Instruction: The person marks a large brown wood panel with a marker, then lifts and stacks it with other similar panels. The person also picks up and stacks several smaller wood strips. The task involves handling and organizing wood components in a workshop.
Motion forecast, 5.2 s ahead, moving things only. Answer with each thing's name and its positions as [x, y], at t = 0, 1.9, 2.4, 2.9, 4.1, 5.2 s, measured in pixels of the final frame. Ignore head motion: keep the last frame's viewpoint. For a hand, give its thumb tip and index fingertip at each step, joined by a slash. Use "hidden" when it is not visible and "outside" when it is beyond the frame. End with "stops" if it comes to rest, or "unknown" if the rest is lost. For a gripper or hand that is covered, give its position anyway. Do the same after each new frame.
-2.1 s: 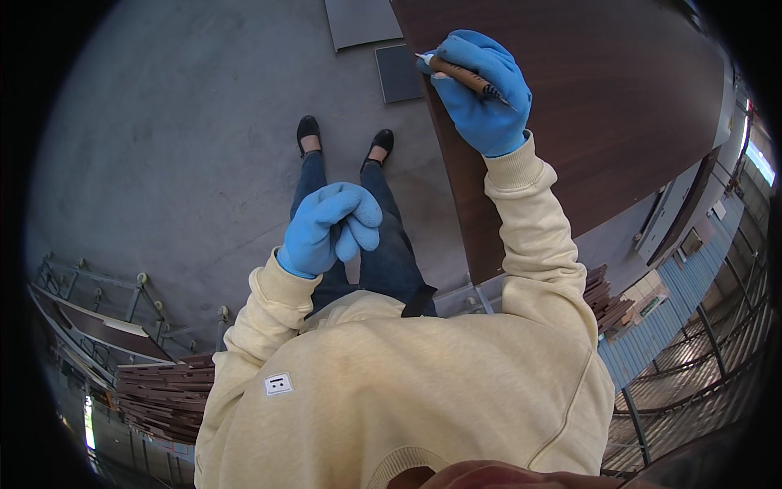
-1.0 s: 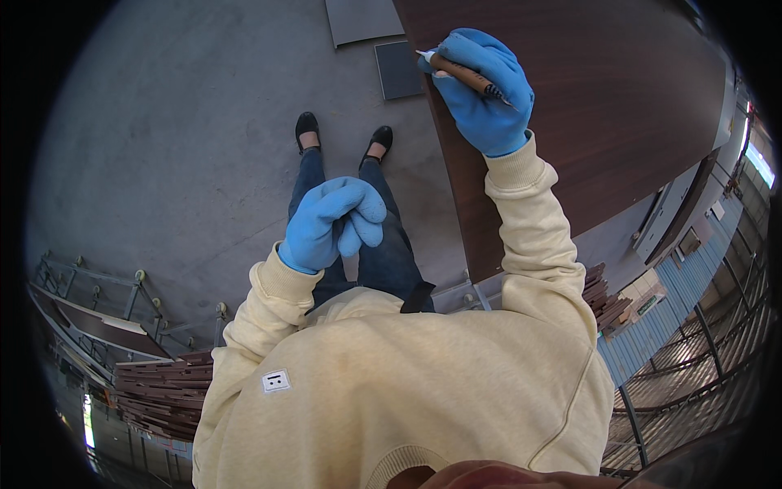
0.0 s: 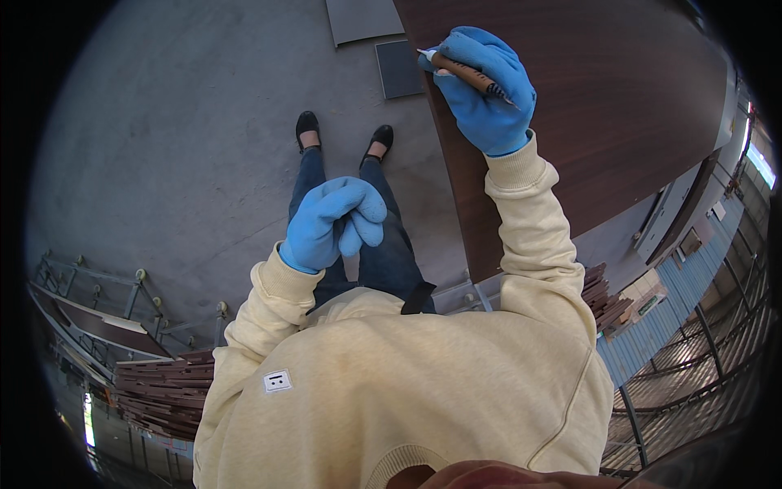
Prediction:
brown touch-up tube with white nozzle: [467, 75] [472, 80] [475, 82] [471, 80] [474, 82] [473, 92]
right hand: [430, 75]/[443, 48] [434, 79]/[446, 55] [436, 82]/[449, 56] [435, 79]/[449, 53] [439, 79]/[453, 50] [436, 91]/[450, 64]

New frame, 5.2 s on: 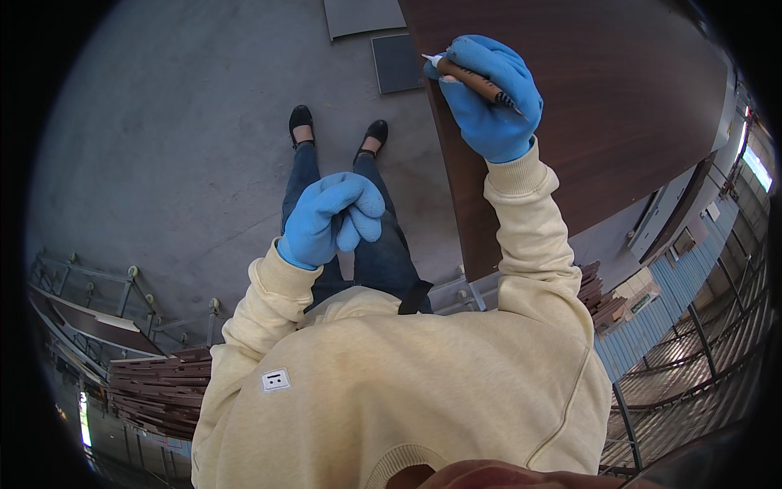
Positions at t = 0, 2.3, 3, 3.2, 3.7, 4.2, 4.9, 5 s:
brown touch-up tube with white nozzle: [474, 82] [482, 90] [477, 85] [479, 86] [478, 86] [479, 85] [529, 122] [533, 200]
right hand: [435, 81]/[451, 52] [443, 87]/[455, 62] [441, 85]/[456, 56] [441, 86]/[455, 57] [440, 85]/[455, 56] [441, 84]/[456, 56] [490, 119]/[488, 82] [503, 205]/[484, 151]

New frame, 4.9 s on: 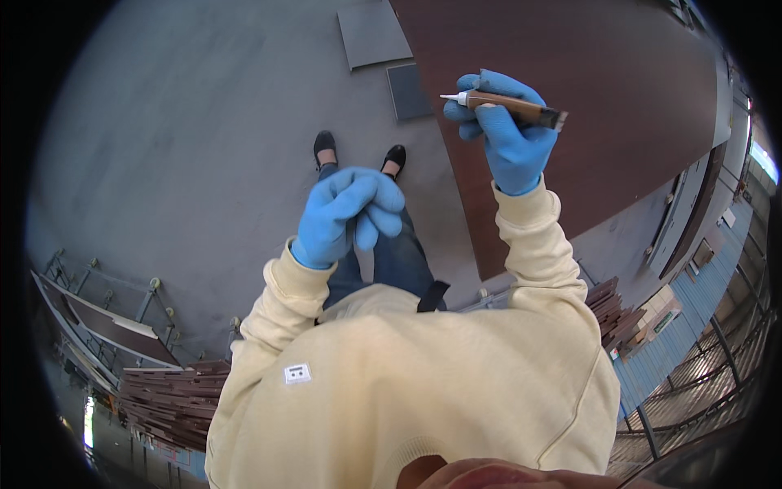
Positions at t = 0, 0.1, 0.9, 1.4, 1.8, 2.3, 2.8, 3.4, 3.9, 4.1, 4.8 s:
brown touch-up tube with white nozzle: [507, 106] [511, 150] [506, 372] [458, 372] [449, 343] [463, 280] [479, 246] [408, 93] [408, 83] [401, 78] [410, 110]
left hand: [364, 181]/[390, 201] [361, 200]/[390, 213] [377, 358]/[412, 343] [358, 377]/[380, 371] [378, 362]/[394, 353] [415, 312]/[415, 312] [474, 261]/[456, 256] [314, 12]/[315, 37] [319, 7]/[319, 33] [323, 13]/[322, 37] [331, 21]/[326, 45]
right hand: [479, 108]/[475, 82] [489, 154]/[472, 120] [457, 377]/[478, 355] [415, 389]/[415, 358] [416, 357]/[409, 330] [482, 302]/[511, 277] [479, 245]/[487, 240] [411, 77]/[410, 78] [410, 68]/[418, 71] [399, 63]/[408, 68] [411, 98]/[421, 101]

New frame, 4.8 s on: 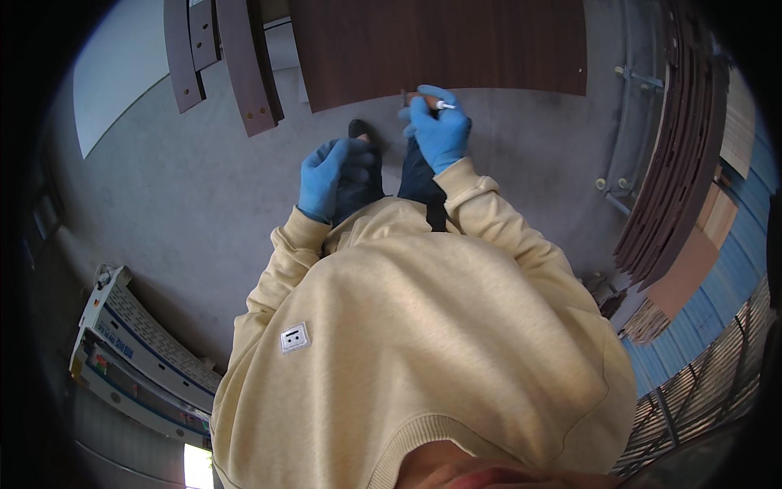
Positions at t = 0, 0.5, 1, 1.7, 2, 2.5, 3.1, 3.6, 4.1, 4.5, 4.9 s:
brown touch-up tube with white nozzle: [425, 101] [395, 104] [425, 100] [412, 107] [410, 112] [412, 116] [417, 104] [423, 107] [419, 109] [406, 106] [469, 94]
right hand: [416, 100]/[420, 91] [382, 104]/[386, 96] [416, 98]/[418, 91] [407, 105]/[404, 95] [413, 113]/[403, 103] [409, 116]/[403, 109] [410, 102]/[410, 95] [421, 108]/[416, 99] [418, 109]/[413, 103] [400, 110]/[398, 99] [461, 91]/[463, 85]

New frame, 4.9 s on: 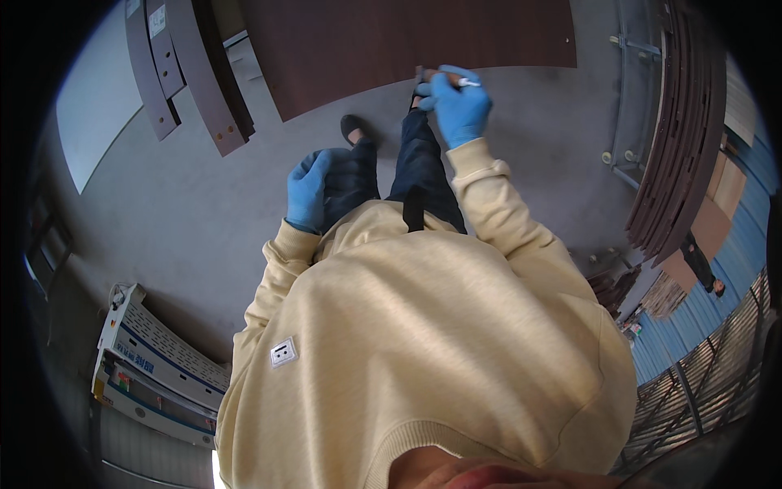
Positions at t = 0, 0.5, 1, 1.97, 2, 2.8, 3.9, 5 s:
brown touch-up tube with white nozzle: [446, 78] [500, 77] [472, 84] [489, 87] [493, 88] [493, 78] [385, 95] [381, 112]
left hand: [327, 152]/[344, 153] [345, 145]/[361, 147] [356, 144]/[372, 147] [366, 148]/[381, 150] [366, 147]/[381, 149] [368, 145]/[383, 148] [351, 152]/[364, 154] [342, 154]/[357, 155]
right hand: [436, 76]/[439, 70] [495, 72]/[494, 68] [470, 80]/[464, 76] [483, 82]/[481, 78] [485, 83]/[483, 79] [485, 74]/[483, 71] [377, 94]/[376, 89] [378, 118]/[375, 96]

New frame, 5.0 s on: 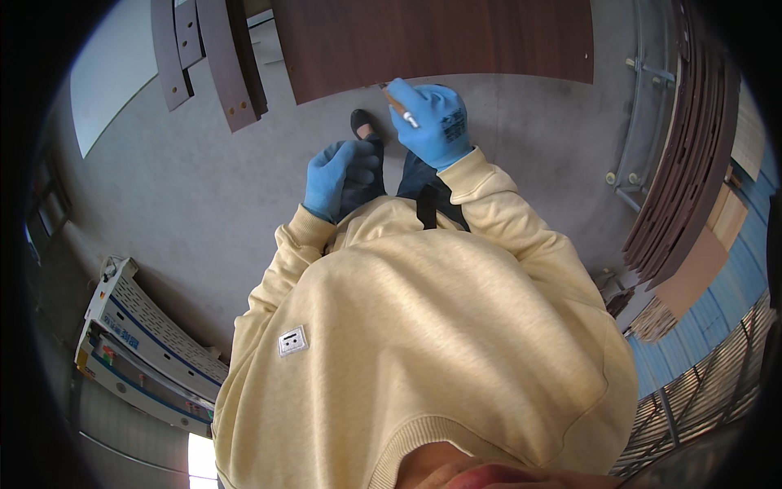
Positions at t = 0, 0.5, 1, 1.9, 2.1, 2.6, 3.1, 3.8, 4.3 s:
brown touch-up tube with white nozzle: [397, 105] [385, 133] [397, 108] [456, 95] [495, 101] [544, 121] [607, 117] [598, 99] [590, 103]
left hand: [353, 143]/[367, 147] [348, 145]/[361, 147] [344, 146]/[357, 149] [359, 144]/[373, 147] [364, 142]/[378, 146] [420, 131]/[428, 139] [555, 140]/[552, 147] [545, 119]/[546, 128] [540, 120]/[540, 128]
right hand: [393, 111]/[393, 88] [384, 130]/[387, 117] [399, 109]/[399, 104] [450, 93]/[446, 86] [490, 99]/[488, 91] [546, 119]/[539, 109] [607, 116]/[604, 107] [595, 99]/[604, 90] [594, 105]/[587, 95]

